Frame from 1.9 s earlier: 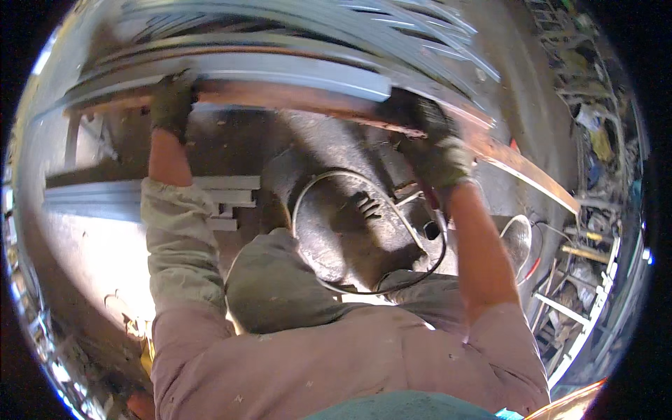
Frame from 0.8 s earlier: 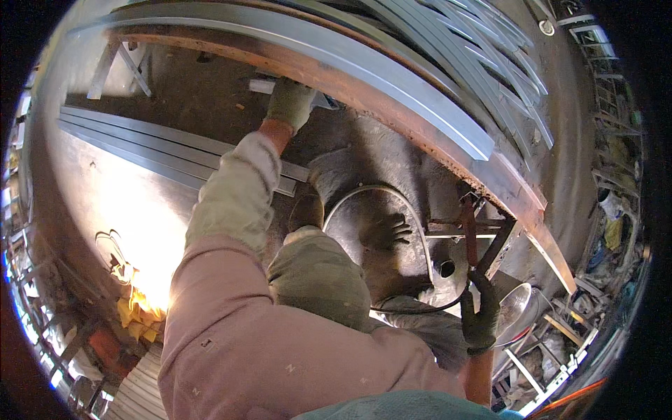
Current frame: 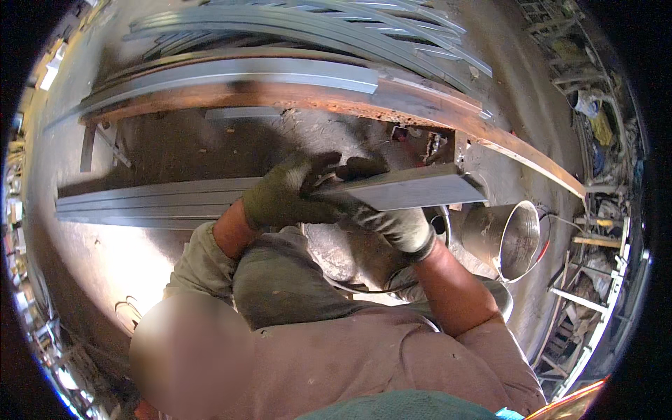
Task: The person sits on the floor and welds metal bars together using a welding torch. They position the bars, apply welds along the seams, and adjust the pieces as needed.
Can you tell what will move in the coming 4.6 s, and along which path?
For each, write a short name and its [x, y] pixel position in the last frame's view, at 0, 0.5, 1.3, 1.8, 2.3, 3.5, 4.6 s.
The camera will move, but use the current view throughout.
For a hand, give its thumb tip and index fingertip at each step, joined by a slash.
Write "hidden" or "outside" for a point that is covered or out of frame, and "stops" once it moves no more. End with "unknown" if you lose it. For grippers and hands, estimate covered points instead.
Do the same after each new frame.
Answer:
long square steel tube: [210, 71] [210, 71] [242, 72] [256, 77] [259, 72] [263, 70] [239, 67]
short square steel tube: [394, 191] [400, 194] [437, 102] [432, 103] [432, 100] [448, 110] [448, 110]
red-handled welding torch: [407, 150] [407, 150] [407, 150] [407, 150] [407, 150] [417, 162] [534, 173]
left hand: [337, 218]/[340, 170] [350, 209]/[350, 175] [269, 83]/[252, 45] [270, 90]/[260, 49] [278, 85]/[264, 51] [317, 114]/[308, 77] [229, 75]/[238, 53]
right hand: [345, 205]/[344, 169] [379, 210]/[387, 160] [441, 116]/[445, 84] [425, 117]/[428, 80] [428, 116]/[428, 80] [412, 173]/[407, 139] [522, 207]/[516, 178]

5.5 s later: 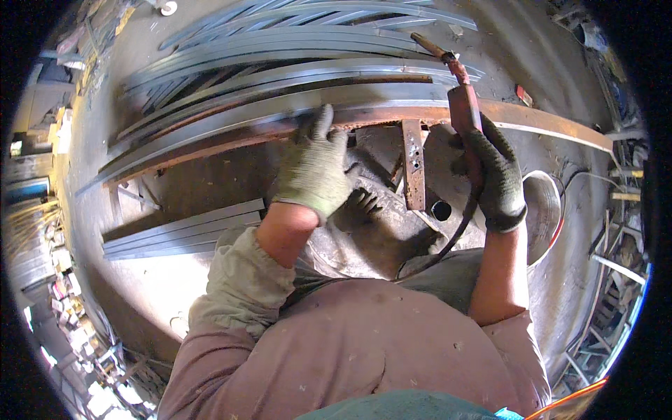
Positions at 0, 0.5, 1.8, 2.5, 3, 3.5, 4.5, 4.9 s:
red-handled welding torch: [464, 108] [433, 111] [369, 123] [371, 124] [370, 124] [368, 123] [383, 137] [372, 146]
left hand: [352, 166]/[335, 133] [349, 163]/[335, 128] [354, 165]/[350, 136] [355, 169]/[348, 134] [354, 164]/[349, 142] [348, 156]/[346, 135] [372, 179]/[369, 139] [390, 196]/[369, 150]
right hand: [471, 131]/[457, 113] [450, 134]/[439, 132] [391, 141]/[383, 128] [394, 151]/[384, 129] [393, 152]/[384, 128] [390, 148]/[382, 126] [403, 161]/[396, 143] [393, 167]/[386, 148]

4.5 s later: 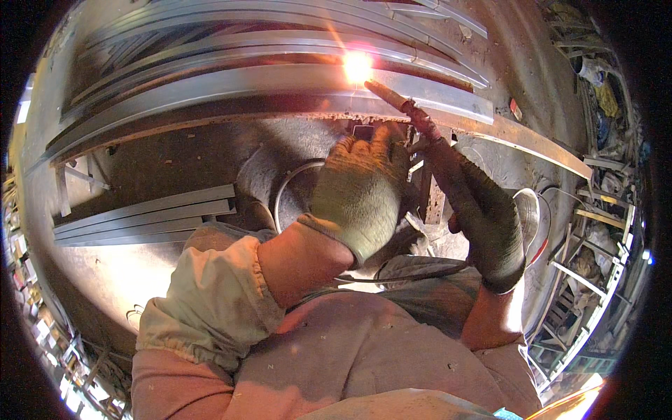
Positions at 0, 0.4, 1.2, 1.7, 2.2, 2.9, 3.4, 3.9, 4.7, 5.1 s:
red-handled welding torch: [439, 150] [426, 158] [423, 157] [423, 156] [423, 157] [423, 165] [392, 168] stops
left hand: [395, 187]/[397, 139] [416, 211]/[399, 153] [413, 210]/[401, 155] [413, 205]/[400, 154] [411, 207]/[400, 155] [414, 218]/[400, 181] [388, 216]/[368, 187] [386, 213]/[370, 191] [388, 215]/[370, 199] [384, 212]/[368, 197]
right hand: [451, 180]/[440, 155] [440, 186]/[428, 158] [434, 191]/[424, 155] [435, 187]/[424, 155] [435, 185]/[423, 154] [427, 194]/[411, 179] [394, 191]/[393, 170] [395, 192]/[396, 182] stops

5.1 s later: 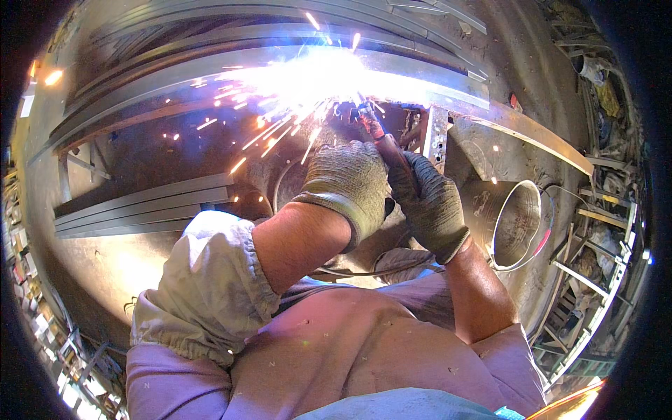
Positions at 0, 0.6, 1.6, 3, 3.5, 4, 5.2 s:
long square steel tube: [194, 72] [194, 72] [236, 81] [238, 66] [264, 65] stops
short square steel tube: [425, 77] [425, 77] [459, 105] [460, 88] [478, 96] stops
red-handled welding torch: [387, 149] [485, 141] [499, 142] [490, 140] [455, 148] stops
left hand: [381, 194]/[365, 178] [380, 172]/[375, 125] [296, 72]/[279, 60] [276, 71]/[283, 35] [434, 199]/[446, 131] stops
right hand: [394, 174]/[396, 162] [485, 165]/[469, 151] [501, 165]/[485, 150] [490, 169]/[478, 150] [460, 175]/[456, 156] [460, 170]/[453, 156] [460, 168]/[453, 155]

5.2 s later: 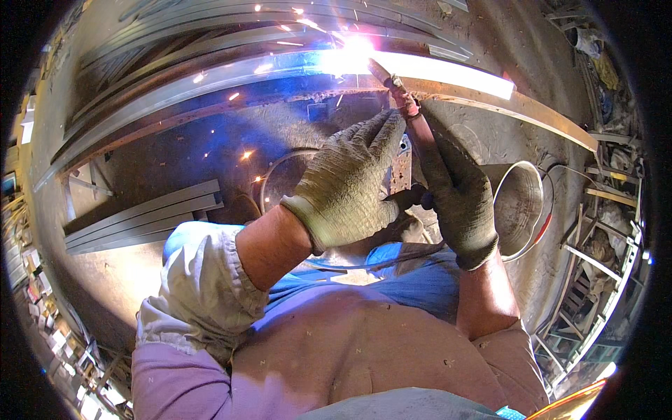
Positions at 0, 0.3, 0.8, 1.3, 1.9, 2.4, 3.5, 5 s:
red-handled welding torch: [419, 129] [419, 129] [418, 130] [419, 133] [418, 133] [417, 134] [416, 137] [416, 143]
left hand: [398, 190]/[402, 111] [399, 189]/[399, 112] [398, 193]/[399, 114] [396, 194]/[399, 118] [399, 197]/[399, 121] [398, 199]/[398, 120] [396, 201]/[397, 125] [396, 203]/[398, 126]

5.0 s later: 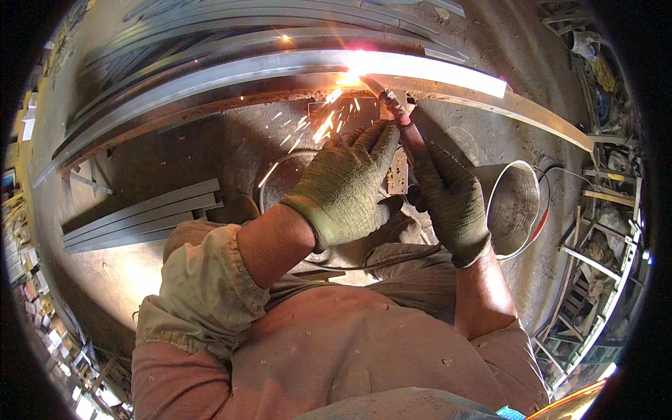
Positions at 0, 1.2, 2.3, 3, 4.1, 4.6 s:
red-handled welding torch: [412, 139] [445, 114] [441, 109] [429, 122] [417, 125] [420, 128]
left hand: [394, 197]/[395, 122] [295, 103]/[293, 48] [242, 82]/[233, 60] [329, 121]/[331, 63] [396, 185]/[403, 106] [394, 188]/[404, 109]
right hand: [417, 157]/[411, 144] [446, 139]/[444, 118] [443, 135]/[439, 121] [433, 149]/[428, 137] [419, 146]/[416, 136] [424, 142]/[417, 134]

